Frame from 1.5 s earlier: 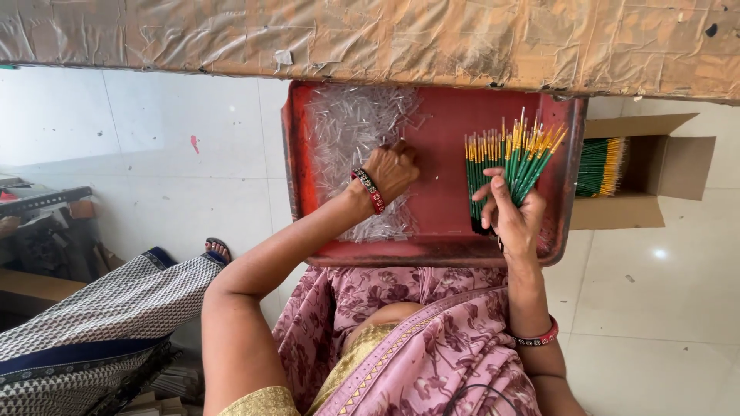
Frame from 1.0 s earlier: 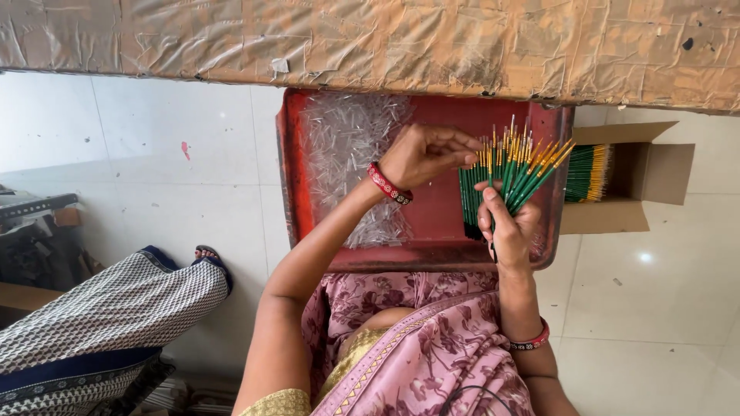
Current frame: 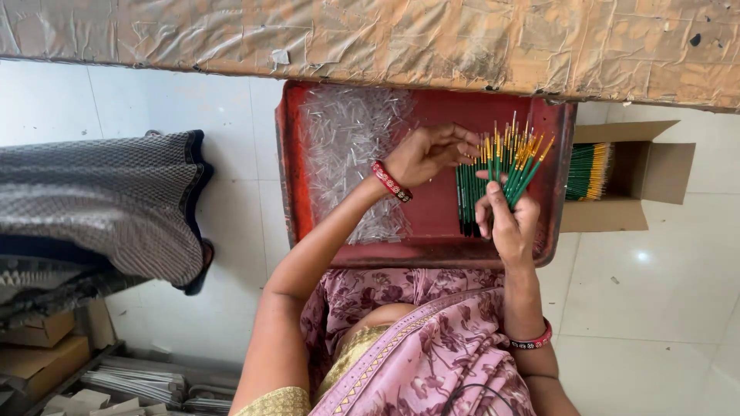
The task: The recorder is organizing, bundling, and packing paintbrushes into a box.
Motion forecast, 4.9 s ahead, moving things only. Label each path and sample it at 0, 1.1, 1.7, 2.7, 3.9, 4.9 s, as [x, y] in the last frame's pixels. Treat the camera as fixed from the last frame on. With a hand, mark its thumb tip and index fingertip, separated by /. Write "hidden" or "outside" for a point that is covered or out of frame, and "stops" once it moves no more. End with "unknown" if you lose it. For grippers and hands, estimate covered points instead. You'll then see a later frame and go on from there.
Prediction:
bundle of green paintbrushes with gold tips: [515, 180] [518, 172] [503, 186] [503, 166] [511, 172] [502, 174]
left hand: [459, 151]/[473, 137] [465, 143]/[462, 135] [468, 146]/[475, 145] [406, 127]/[405, 127] [448, 132]/[451, 121] [463, 143]/[462, 121]
right hand: [494, 183]/[481, 176] [503, 177]/[492, 163] [476, 190]/[463, 186] [486, 176]/[485, 163] [497, 181]/[483, 171] [481, 174]/[490, 166]

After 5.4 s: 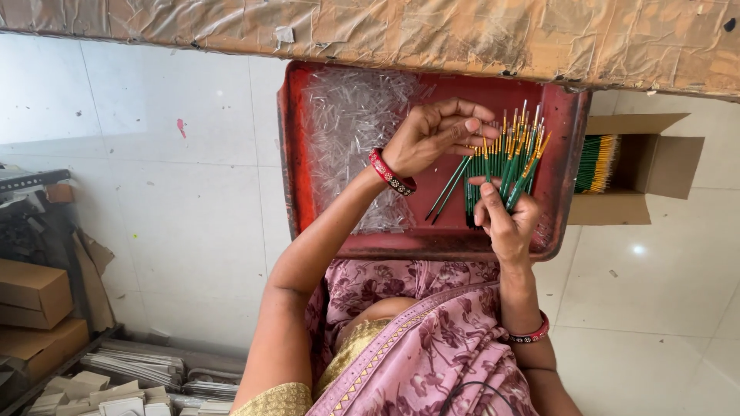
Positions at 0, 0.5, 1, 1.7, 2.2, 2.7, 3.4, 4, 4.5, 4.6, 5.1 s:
bundle of green paintbrushes with gold tips: [512, 180] [493, 169] [508, 177] [498, 178] [511, 169] [508, 183] [537, 166] [512, 161] [515, 184] [515, 181] [506, 157]
left hand: [471, 124]/[488, 116] [474, 133]/[479, 118] [472, 136]/[483, 116] [478, 140]/[475, 136] [472, 139]/[472, 128] [472, 127]/[485, 121] [398, 87]/[397, 84] [458, 133]/[468, 102] [468, 119]/[485, 115] [465, 120]/[482, 114] [430, 101]/[425, 97]
right hand: [486, 184]/[473, 182] [480, 171]/[481, 166] [489, 185]/[482, 177] [481, 180]/[481, 173] [499, 179]/[486, 175] [485, 186]/[475, 182] [533, 168]/[530, 156] [503, 171]/[488, 155] [483, 185]/[472, 181] [481, 185]/[471, 180] [494, 161]/[491, 157]

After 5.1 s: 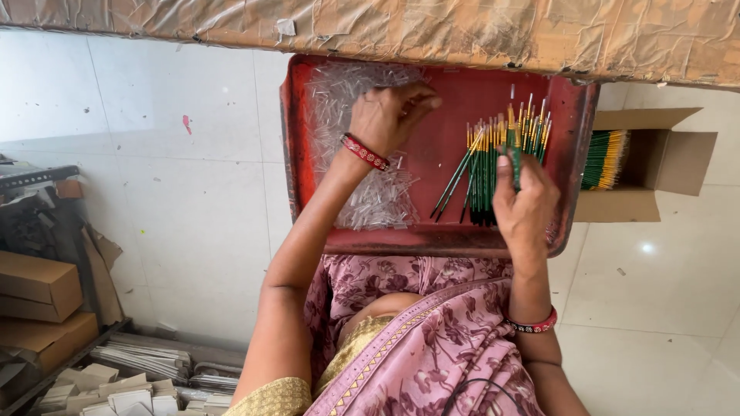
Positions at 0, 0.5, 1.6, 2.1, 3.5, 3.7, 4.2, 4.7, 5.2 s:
bundle of green paintbrushes with gold tips: [512, 156] [537, 160] [514, 182] [502, 175] [494, 175] [496, 179] [510, 185] [518, 178] [518, 171]
left hand: [435, 100]/[430, 96] [398, 119]/[399, 118] [473, 120]/[491, 110] [481, 126]/[485, 110] [440, 164]/[428, 154] [457, 194]/[439, 184] [507, 185]/[486, 183] [512, 187]/[491, 190] [511, 194]/[488, 196]
right hand: [500, 161]/[497, 156] [527, 162]/[523, 152] [493, 184]/[478, 180] [491, 170]/[495, 158] [519, 190]/[521, 194] [506, 192]/[522, 189] [528, 193]/[541, 159] [496, 202]/[556, 163] [511, 197]/[540, 161]

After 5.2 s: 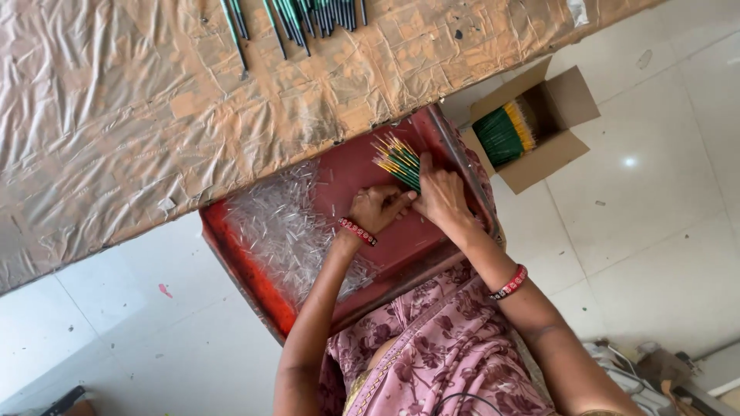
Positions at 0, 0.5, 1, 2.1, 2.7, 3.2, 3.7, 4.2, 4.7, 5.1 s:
bundle of green paintbrushes with gold tips: [414, 173] [422, 182] [421, 179] [376, 214] outside [413, 33] [530, 13] [557, 33] [419, 40] [432, 26]
left hand: [412, 196]/[401, 206] [447, 194]/[424, 159] [433, 192]/[422, 169] [391, 261]/[403, 222] [468, 259]/[464, 232] [453, 261]/[444, 248] [448, 250]/[440, 244] [446, 250]/[437, 244] stops
right hand: [427, 194]/[428, 155] [401, 189]/[401, 158] [398, 181]/[386, 167] [366, 294]/[366, 289] outside outside outside [379, 28]/[423, 11] [369, 30]/[408, 28] [372, 25]/[405, 7]

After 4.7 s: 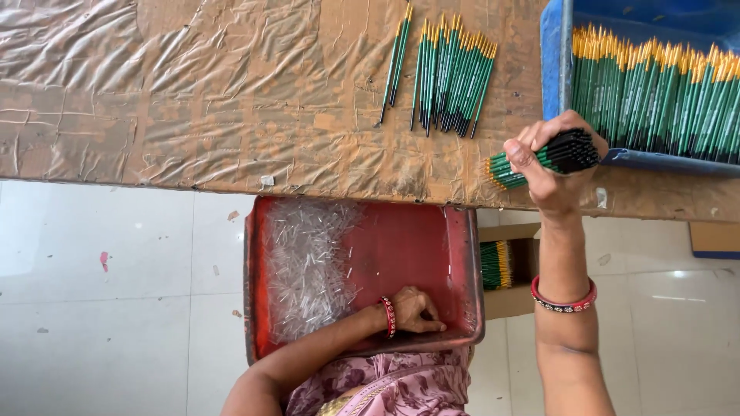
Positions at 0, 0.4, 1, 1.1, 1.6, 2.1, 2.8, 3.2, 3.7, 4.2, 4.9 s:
bundle of green paintbrushes with gold tips: [541, 158] [547, 155] [457, 276] [464, 267] [510, 161] [512, 162] [516, 159] [510, 156] [508, 154] [498, 154] [503, 150]
left hand: [441, 330]/[433, 324] [444, 328]/[435, 319] [471, 235]/[498, 263] [485, 249]/[489, 260] [540, 195]/[555, 140] [499, 154]/[496, 111] [499, 160]/[488, 124] [501, 170]/[497, 133] [501, 161]/[500, 122] [507, 186]/[504, 137] [507, 167]/[505, 124]
right hand: [512, 141]/[538, 150] [508, 140]/[538, 139] [424, 299]/[434, 303] [430, 303]/[439, 305] [456, 189]/[481, 150] [452, 180]/[467, 150] [461, 177]/[482, 146] [459, 180]/[482, 145] [462, 177]/[485, 141] [450, 180]/[469, 151] [467, 178]/[482, 140]

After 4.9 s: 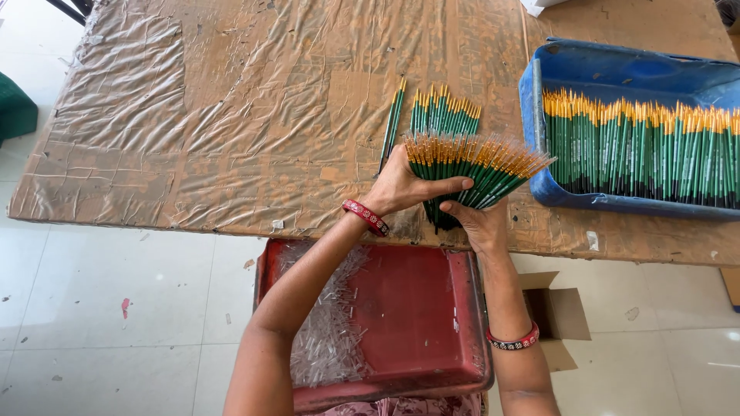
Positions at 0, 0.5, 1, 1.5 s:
bundle of green paintbrushes with gold tips: [467, 179] [459, 181] [462, 179] [441, 207]
left hand: [467, 186]/[463, 157] [473, 196]/[472, 161] [470, 191]/[465, 162] [461, 251]/[487, 181]
right hand: [444, 205]/[455, 179] [440, 208]/[447, 188] [449, 203]/[455, 178] [427, 228]/[432, 200]

